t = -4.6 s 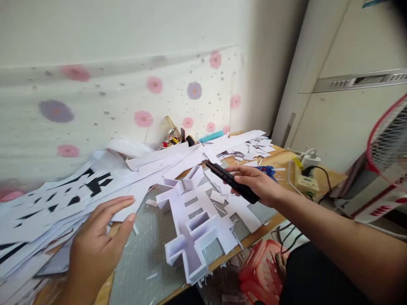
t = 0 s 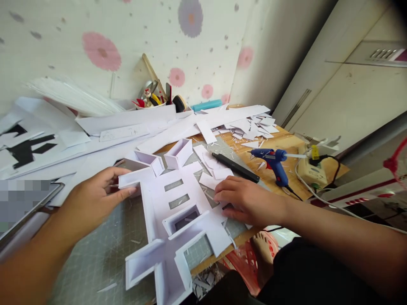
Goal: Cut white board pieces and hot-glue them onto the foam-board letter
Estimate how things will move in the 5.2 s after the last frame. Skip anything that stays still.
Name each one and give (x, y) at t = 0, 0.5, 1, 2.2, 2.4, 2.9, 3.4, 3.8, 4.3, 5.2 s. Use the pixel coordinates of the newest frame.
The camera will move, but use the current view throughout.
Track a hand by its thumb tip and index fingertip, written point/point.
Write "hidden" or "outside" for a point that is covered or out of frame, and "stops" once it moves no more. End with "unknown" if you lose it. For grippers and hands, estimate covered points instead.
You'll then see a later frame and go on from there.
white foam-board letter: hidden (175, 208) (174, 206) (155, 177) (159, 176) (127, 137) (130, 138) (135, 145) (138, 135) (116, 128)
right hand: (222, 214)/(215, 205) (231, 202)/(221, 188) (230, 170)/(229, 163) (238, 152)/(233, 144) (240, 147)/(234, 131) (191, 258)/(178, 219) (177, 227)/(188, 221) (150, 259)/(174, 240) (146, 293)/(135, 245) (97, 244)/(108, 201)

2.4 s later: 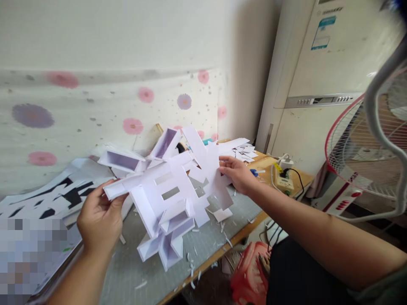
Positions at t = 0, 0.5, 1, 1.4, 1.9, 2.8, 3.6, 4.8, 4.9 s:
white foam-board letter: (175, 193) (153, 175) (153, 177) (154, 180) (156, 174) (142, 172) (157, 180) stops
left hand: (128, 190)/(111, 179) (118, 185)/(111, 187) (110, 188)/(102, 190) (114, 191)/(104, 190) (112, 191)/(107, 193) (97, 194)/(90, 196) (119, 192)/(113, 190) (122, 192)/(115, 191) (123, 191)/(116, 191)
right hand: (218, 170)/(216, 162) (198, 247)/(188, 223) (187, 228)/(195, 226) (176, 229)/(186, 235) (170, 281)/(160, 249) (130, 257)/(135, 226) (204, 230)/(195, 210) (169, 279)/(161, 269) outside/(142, 297)

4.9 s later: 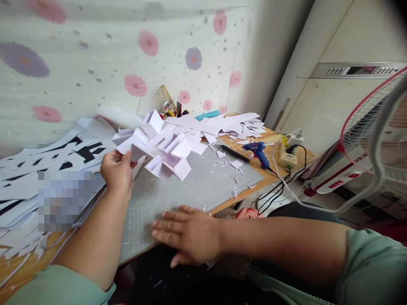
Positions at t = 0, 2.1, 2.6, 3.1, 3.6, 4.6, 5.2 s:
white foam-board letter: (164, 144) (173, 152) (181, 176) (185, 186) stops
left hand: (132, 151)/(125, 150) (137, 154)/(130, 151) (139, 170)/(130, 166) (144, 182)/(139, 178) (127, 199)/(128, 195) (128, 199)/(128, 196) (128, 200)/(131, 199)
right hand: (171, 259)/(157, 228) (207, 175)/(202, 165) (232, 169)/(229, 154) (229, 168)/(229, 163) (229, 166)/(232, 166) (181, 172)/(187, 169) (167, 141)/(171, 143)

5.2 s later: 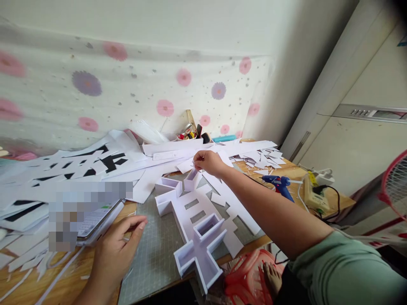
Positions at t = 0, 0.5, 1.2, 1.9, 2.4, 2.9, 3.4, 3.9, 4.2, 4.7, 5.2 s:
long white board strip: hidden hidden hidden hidden (191, 163) (195, 161) (189, 163) (195, 172) (208, 195) (210, 199) (212, 200)
left hand: (144, 223)/(145, 220) (145, 224)/(146, 221) (150, 208)/(147, 199) (172, 187)/(171, 177) (172, 175)/(173, 173) (176, 176)/(179, 173) (172, 176)/(177, 174) (169, 173)/(172, 169) (192, 188)/(195, 190) (197, 199)/(195, 207) (198, 200)/(197, 208)
right hand: (188, 162)/(191, 164) (189, 175)/(191, 172) (246, 178)/(241, 181) (245, 187)/(239, 185) (198, 162)/(196, 157) (206, 154)/(203, 149) (197, 160)/(196, 155) (217, 162)/(204, 159) (231, 187)/(216, 188) (223, 193)/(220, 196) (228, 192)/(228, 197)

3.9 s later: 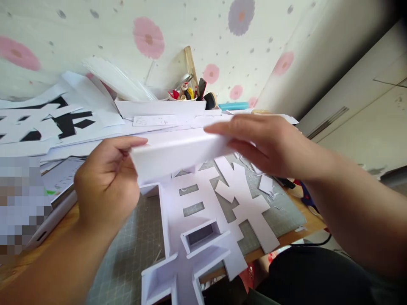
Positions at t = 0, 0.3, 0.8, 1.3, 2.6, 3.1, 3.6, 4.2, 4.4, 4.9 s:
black utility knife: (268, 164) (268, 164) (268, 164) (268, 164) (268, 164) (271, 162) (323, 170) hidden hidden (238, 210)
long white board strip: (188, 154) (207, 188) (209, 192) (211, 192) (227, 187) (224, 185) (227, 186) (218, 190) (214, 191) (207, 192)
left hand: (140, 152)/(147, 145) (182, 178)/(186, 179) (189, 193)/(186, 203) (190, 195)/(188, 203) (185, 193)/(189, 199) (182, 190)/(184, 197) (186, 189)/(180, 200) (189, 192)/(184, 200) (189, 192)/(184, 199) (189, 192)/(189, 198)
right hand: (229, 140)/(206, 132) (242, 178)/(219, 176) (227, 183)/(222, 186) (235, 182)/(233, 188) (290, 175)/(277, 167) (272, 180)/(278, 174) (315, 186)/(287, 161) (313, 234)/(306, 207) (276, 227)/(264, 207) (219, 209)/(228, 194)

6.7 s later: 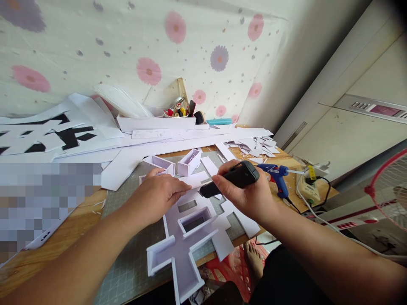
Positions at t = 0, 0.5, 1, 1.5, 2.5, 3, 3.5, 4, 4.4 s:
black utility knife: (229, 180) (222, 181) (223, 177) (230, 162) (228, 165) stops
blue hot glue gun: (275, 175) (275, 175) (275, 175) (275, 175) (275, 175) (275, 173) (271, 164) (243, 173) (244, 174)
long white board strip: (200, 188) (202, 191) (210, 192) (219, 190) (224, 173) stops
short white board piece: hidden hidden hidden (187, 201) (177, 174) (181, 173) (187, 174) (186, 178) (187, 179)
left hand: (182, 189)/(194, 191) (181, 192)/(190, 193) (193, 192)/(194, 192) (187, 192)/(186, 196) (179, 171)/(172, 167) (183, 171)/(177, 174) (182, 171)/(173, 183) (182, 173)/(174, 183) (182, 175)/(175, 184)
right hand: (214, 177)/(220, 180) (214, 188)/(205, 167) (223, 185)/(209, 175) (217, 180)/(215, 160) (236, 163)/(220, 153) (281, 189)/(282, 185) (259, 176)/(252, 172) (239, 189)/(240, 191) (237, 192)/(239, 191)

